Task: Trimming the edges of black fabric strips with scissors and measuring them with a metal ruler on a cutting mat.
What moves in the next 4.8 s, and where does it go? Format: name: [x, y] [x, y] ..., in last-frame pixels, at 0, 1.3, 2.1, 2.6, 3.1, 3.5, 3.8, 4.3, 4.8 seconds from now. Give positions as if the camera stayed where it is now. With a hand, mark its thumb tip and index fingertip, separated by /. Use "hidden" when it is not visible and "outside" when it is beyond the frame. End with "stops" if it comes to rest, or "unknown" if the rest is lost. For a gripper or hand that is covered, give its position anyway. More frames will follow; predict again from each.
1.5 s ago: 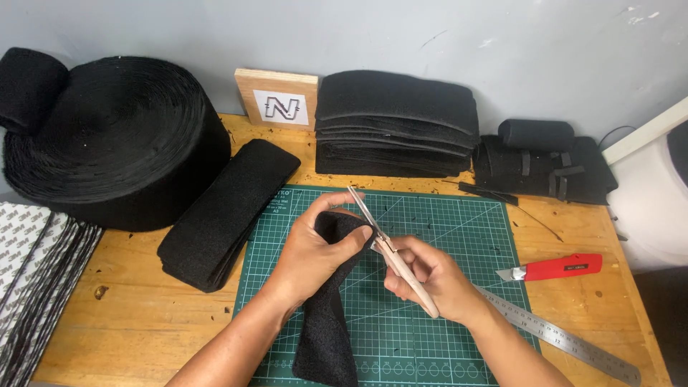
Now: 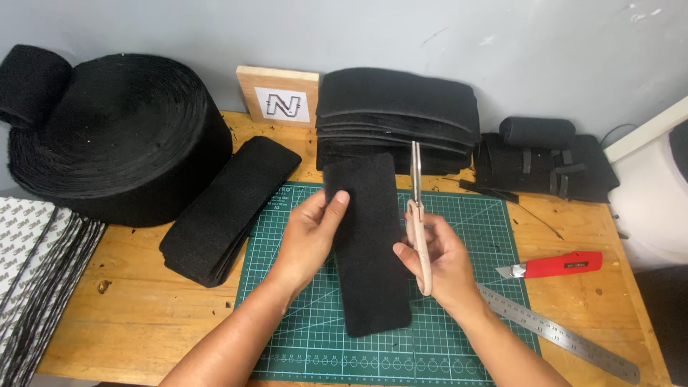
beige-handled scissors: [417, 224] [438, 226] [440, 238] [430, 235] [426, 228] [430, 219] stops
black fabric strip: [368, 245] [341, 221] [339, 226] [337, 229] [336, 225] [346, 229] [379, 239] [379, 247] [377, 252]
left hand: [348, 189]/[361, 203] [315, 174]/[329, 166] [314, 176]/[329, 181] [312, 177]/[327, 164] [311, 177]/[326, 166] [321, 175]/[337, 186] [372, 214]/[374, 205] [358, 209]/[364, 205] [347, 199]/[346, 189]
right hand: [393, 247]/[407, 215] [439, 251]/[460, 204] [440, 266]/[456, 228] [444, 258]/[452, 232] [450, 252]/[453, 220] [402, 255]/[414, 209] [403, 244]/[405, 243] stops

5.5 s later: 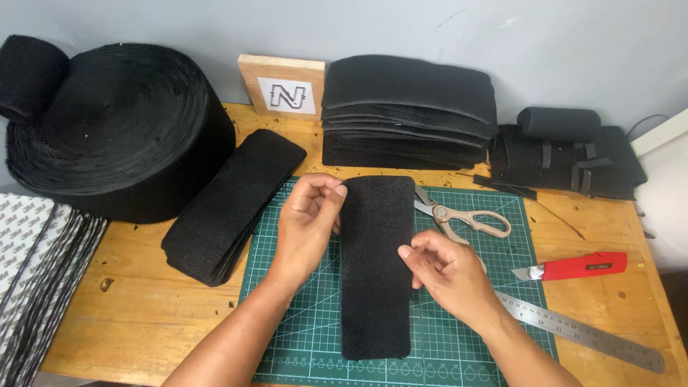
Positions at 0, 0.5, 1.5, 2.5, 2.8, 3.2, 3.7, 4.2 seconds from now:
black fabric strip: [377, 266] [395, 242] [442, 221] [445, 194] [421, 199] [380, 268] [385, 292] [393, 295]
left hand: [340, 189]/[339, 188] [385, 225]/[388, 224] [375, 246]/[383, 242] [348, 195]/[338, 194] [329, 179]/[325, 171] [341, 188]/[342, 175] [369, 216]/[376, 200] [375, 225]/[373, 202]
right hand: [403, 255]/[406, 262] [424, 238]/[421, 238] [475, 215]/[488, 202] [491, 201]/[504, 194] [481, 205]/[494, 193] [462, 218]/[462, 205] [449, 236]/[454, 215] [452, 238]/[455, 211]

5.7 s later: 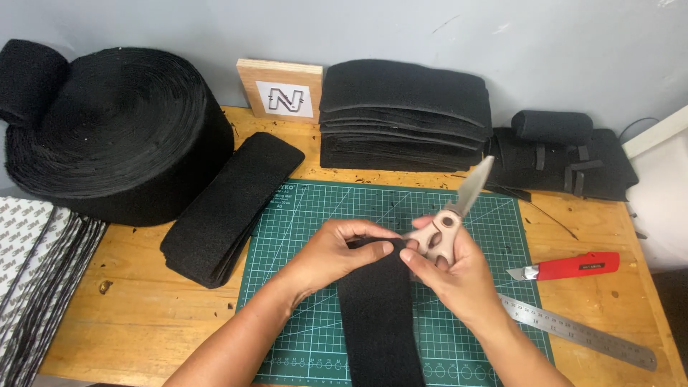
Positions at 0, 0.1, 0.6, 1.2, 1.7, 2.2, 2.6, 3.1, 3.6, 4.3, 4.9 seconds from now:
beige-handled scissors: [445, 225] [450, 226] [456, 226] [425, 219] [417, 216] [391, 237] [383, 247] stops
black fabric strip: [380, 319] [384, 319] [372, 308] [359, 291] [350, 294] [345, 295] [341, 297] [337, 300] [334, 300] stops
left hand: [393, 249]/[402, 239] [394, 248]/[402, 233] [396, 240]/[403, 227] [365, 211]/[366, 207] [371, 215]/[373, 211] [370, 221]/[371, 218] [370, 224]/[372, 223] [375, 227]/[375, 227] stops
right hand: [405, 257]/[412, 226] [407, 252]/[417, 229] [408, 242]/[421, 223] [422, 237]/[419, 203] [437, 260]/[422, 209] [419, 282]/[404, 231] [409, 290]/[395, 246] [407, 287]/[393, 245] stops

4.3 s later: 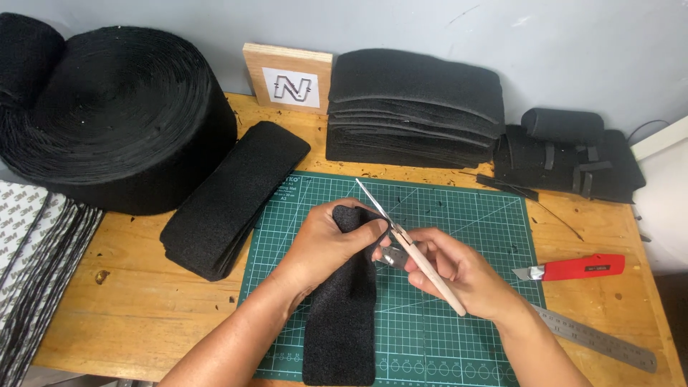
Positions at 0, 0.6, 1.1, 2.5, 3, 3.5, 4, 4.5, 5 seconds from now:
beige-handled scissors: [409, 246] [411, 247] [411, 247] [414, 249] [413, 248] [413, 235] [445, 217] [458, 211] [461, 209]
black fabric strip: [342, 298] [340, 301] [341, 301] [341, 302] [341, 302] [341, 302] [383, 300] [387, 293] [390, 290]
left hand: [384, 225]/[384, 225] [387, 226]/[385, 228] [387, 226]/[385, 230] [389, 227]/[390, 226] [384, 228]/[385, 226] [386, 226]/[387, 222] [405, 236]/[410, 222] [385, 230]/[396, 214] [391, 238]/[391, 223]
right hand: [411, 281]/[399, 240] [414, 283]/[400, 241] [413, 283]/[400, 242] [415, 278]/[401, 247] [412, 280]/[400, 246] [408, 269]/[403, 236] [416, 250]/[434, 214] [426, 236]/[448, 205] [430, 240]/[450, 212]

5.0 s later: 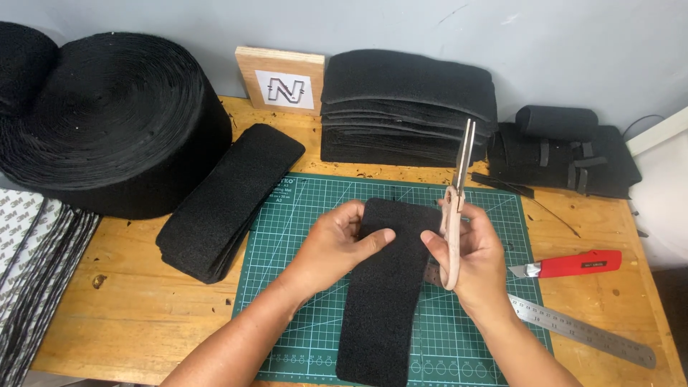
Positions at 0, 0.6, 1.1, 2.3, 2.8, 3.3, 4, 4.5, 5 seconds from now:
beige-handled scissors: [455, 209] [454, 211] [459, 207] [470, 203] [484, 196] [475, 195] [455, 202] [442, 205] [427, 225]
black fabric strip: [385, 290] [387, 295] [388, 290] [391, 282] [391, 254] [262, 177] [231, 202] [217, 198] [222, 201]
left hand: [385, 239]/[385, 223] [369, 229]/[371, 237] [358, 224]/[377, 206] [379, 214]/[379, 201] [381, 224]/[385, 217] [251, 151]/[239, 143] [291, 184]/[267, 143] [294, 170]/[283, 141] [312, 164]/[278, 133]
right hand: [425, 239]/[444, 211] [421, 240]/[443, 210] [423, 238]/[447, 210] [433, 230]/[455, 202] [447, 220]/[474, 196] [441, 221]/[464, 194] [427, 228]/[453, 197] [420, 231]/[443, 200] [441, 253]/[439, 213]

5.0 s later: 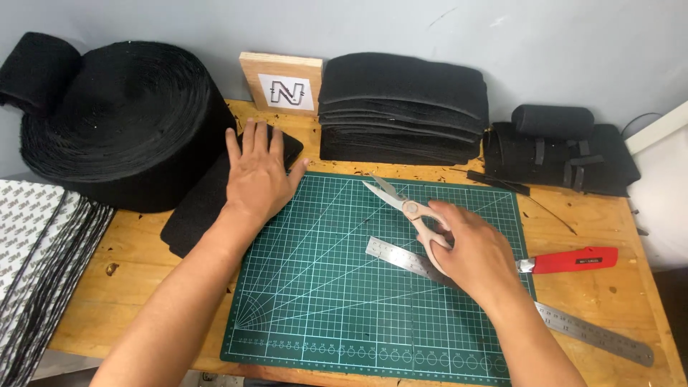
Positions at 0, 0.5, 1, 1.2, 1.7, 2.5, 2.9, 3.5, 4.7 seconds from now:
beige-handled scissors: [419, 218] [451, 222] [452, 220] [452, 218] [457, 220] [463, 225] [464, 228] [492, 222] [492, 222]
black fabric strip: [404, 82] [404, 82] [404, 82] [404, 82] [404, 82] [407, 82] [406, 84] [393, 83] [426, 170]
black fabric strip: hidden hidden hidden hidden hidden hidden hidden [417, 112] [419, 253]
left hand: [310, 161]/[278, 132] [325, 120]/[311, 103] [333, 109]/[320, 93] [334, 103]/[319, 90] [345, 103]/[329, 75] [395, 78]/[385, 82] [387, 68]/[386, 60] [347, 65]/[343, 61] [393, 181]/[349, 125]
right hand: [433, 245]/[432, 207] [465, 246]/[468, 209] [465, 247]/[475, 210] [464, 248]/[477, 211] [466, 254]/[479, 210] [467, 257]/[482, 212] [465, 261]/[485, 211] [468, 260]/[483, 213] [431, 224]/[430, 191]

